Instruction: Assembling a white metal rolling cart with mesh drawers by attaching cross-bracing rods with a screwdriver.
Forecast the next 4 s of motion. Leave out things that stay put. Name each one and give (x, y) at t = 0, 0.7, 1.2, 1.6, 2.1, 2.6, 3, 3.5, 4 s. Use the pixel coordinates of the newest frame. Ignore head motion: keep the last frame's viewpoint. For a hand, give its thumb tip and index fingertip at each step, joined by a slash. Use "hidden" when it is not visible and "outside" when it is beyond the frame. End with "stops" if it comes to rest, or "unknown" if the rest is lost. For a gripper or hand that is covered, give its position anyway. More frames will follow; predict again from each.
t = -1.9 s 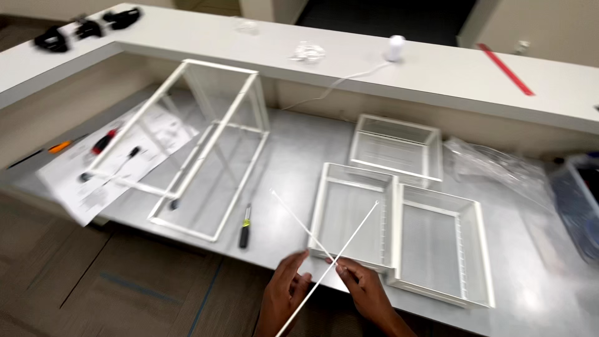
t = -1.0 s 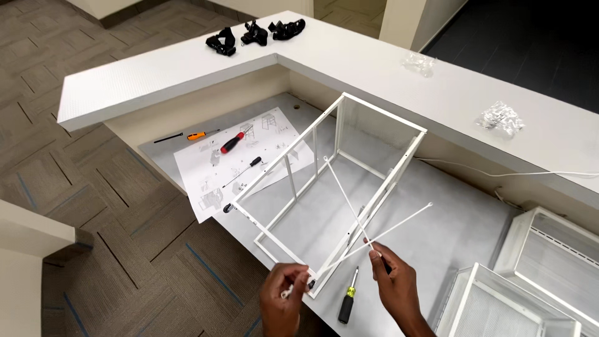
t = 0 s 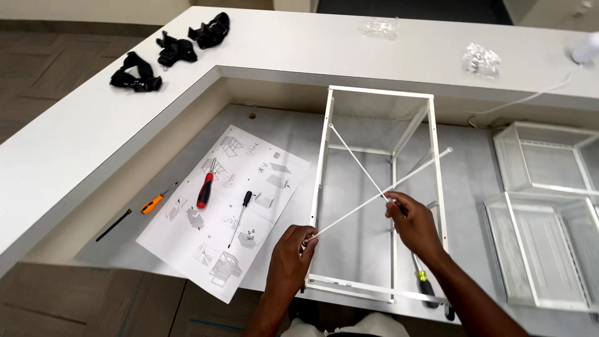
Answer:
white X-shaped cross brace: (382, 194) (377, 174) (379, 170) stops
left hand: (313, 241)/(317, 234) (314, 211)/(316, 207) (315, 216)/(318, 211) (316, 219)/(317, 212) (318, 218)/(318, 211) (307, 217)/(304, 205) (246, 247)/(245, 244) (248, 246)/(246, 239) (249, 240)/(249, 238)
right hand: (390, 204)/(383, 195) (385, 185)/(377, 178) (389, 177)/(381, 173) (384, 175)/(377, 171) (392, 184)/(384, 177) (444, 188)/(434, 177) (458, 239)/(454, 228) (434, 253)/(445, 236) (437, 251)/(446, 230)

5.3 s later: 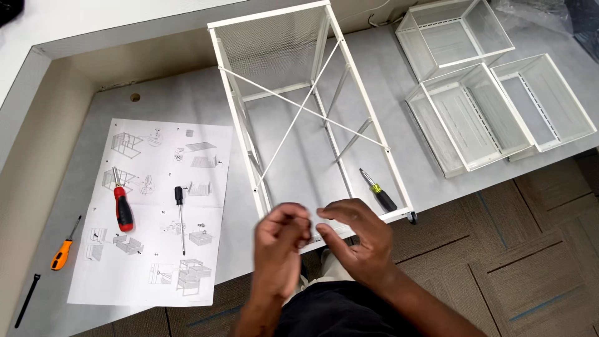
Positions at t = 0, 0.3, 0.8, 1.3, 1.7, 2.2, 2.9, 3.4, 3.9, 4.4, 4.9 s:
small silver screw: hidden (348, 190) (388, 165) (390, 145) (388, 145) stops
left hand: (306, 224)/(306, 217) (345, 191)/(345, 187) (387, 165)/(381, 161) (366, 139)/(366, 134) (368, 139)/(369, 137) (369, 142)/(371, 139) (367, 140)/(369, 137) (368, 139)/(370, 136) (368, 142)/(370, 139) stops
right hand: (317, 227)/(321, 212) (354, 197)/(352, 185) (393, 169)/(393, 161) (394, 148)/(393, 142) (392, 148)/(390, 144) (392, 149)/(390, 148) (390, 149)/(387, 146) stops

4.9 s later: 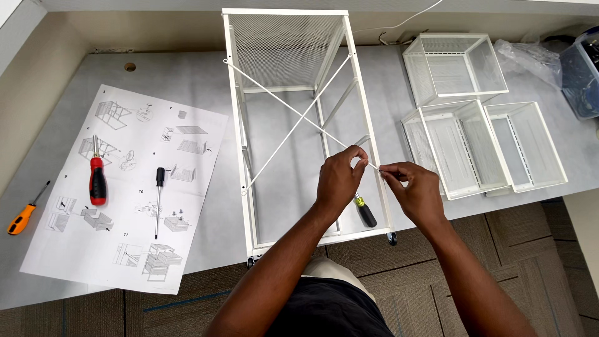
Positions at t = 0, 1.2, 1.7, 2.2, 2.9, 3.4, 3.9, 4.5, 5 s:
left hand: (363, 162)/(365, 161) (363, 161)/(364, 162) (364, 163)/(365, 162) (364, 162)/(364, 161) (364, 163)/(365, 162) (364, 165)/(363, 161) (158, 199)/(159, 196) (188, 221)/(190, 214) (196, 220)/(190, 209)
right hand: (386, 173)/(381, 168) (379, 170)/(385, 174) (382, 168)/(383, 171) (380, 168)/(386, 173) (381, 166)/(389, 178) (380, 162)/(390, 173) (382, 173)/(385, 174) (383, 176)/(393, 183) (361, 193)/(366, 186)

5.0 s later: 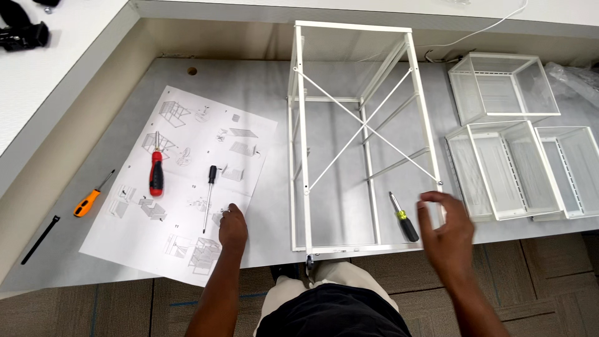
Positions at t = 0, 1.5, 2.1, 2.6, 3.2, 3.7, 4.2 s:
small silver screw: hidden (311, 61) (300, 57) (307, 62) (292, 65) hidden hidden
left hand: (236, 220)/(231, 208) (315, 90)/(313, 87) (311, 81)/(313, 72) (314, 86)/(314, 80) stops
right hand: (420, 204)/(424, 198) (315, 61)/(311, 55) (303, 60)/(299, 54) (310, 65)/(307, 60) (297, 66)/(293, 61) (295, 67)/(295, 65) (293, 64)/(296, 66)

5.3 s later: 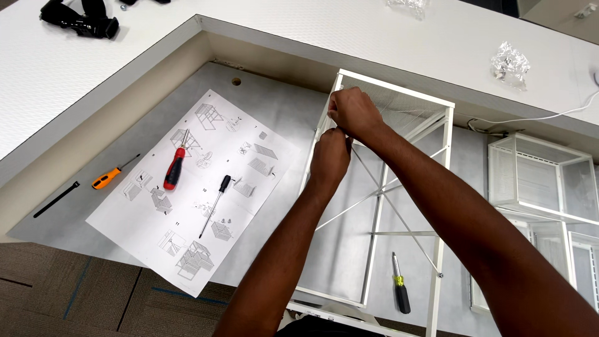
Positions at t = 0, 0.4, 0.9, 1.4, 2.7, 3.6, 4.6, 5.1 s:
white X-shaped cross brace: (380, 190) (381, 189) (382, 189) (379, 189) (388, 187) (390, 188) stops
left hand: (346, 140)/(344, 141) (348, 138)/(344, 144) (348, 141)/(347, 143) (344, 141)/(350, 139) (350, 142)/(351, 135) (352, 147)/(355, 144) (344, 150)/(349, 154) (345, 149)/(349, 154)

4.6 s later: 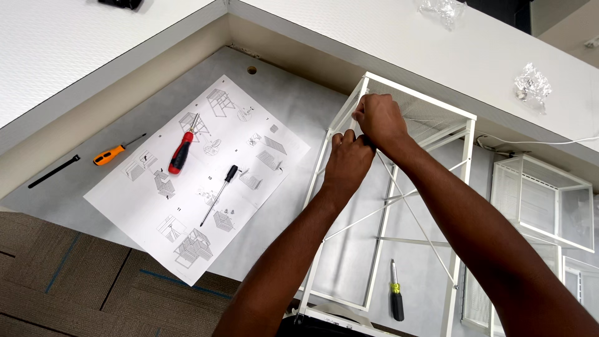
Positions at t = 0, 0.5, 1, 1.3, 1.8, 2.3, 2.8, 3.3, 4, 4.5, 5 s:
left hand: (360, 154)/(365, 158) (361, 153)/(365, 158) (363, 150)/(365, 155) (366, 149)/(366, 154) (373, 147)/(366, 151) (368, 148)/(364, 149) (358, 149)/(362, 149) (356, 146)/(362, 148) (246, 189)/(247, 191) (234, 215)/(233, 207) (232, 211)/(231, 207)
right hand: (360, 115)/(361, 118) (353, 108)/(364, 120) (356, 111)/(364, 113) (357, 113)/(362, 108) (361, 114)/(363, 113) (356, 116)/(356, 111) (354, 115)/(355, 110) (356, 120)/(364, 118) (360, 117)/(360, 116) (350, 146)/(360, 144) (366, 241)/(367, 236)

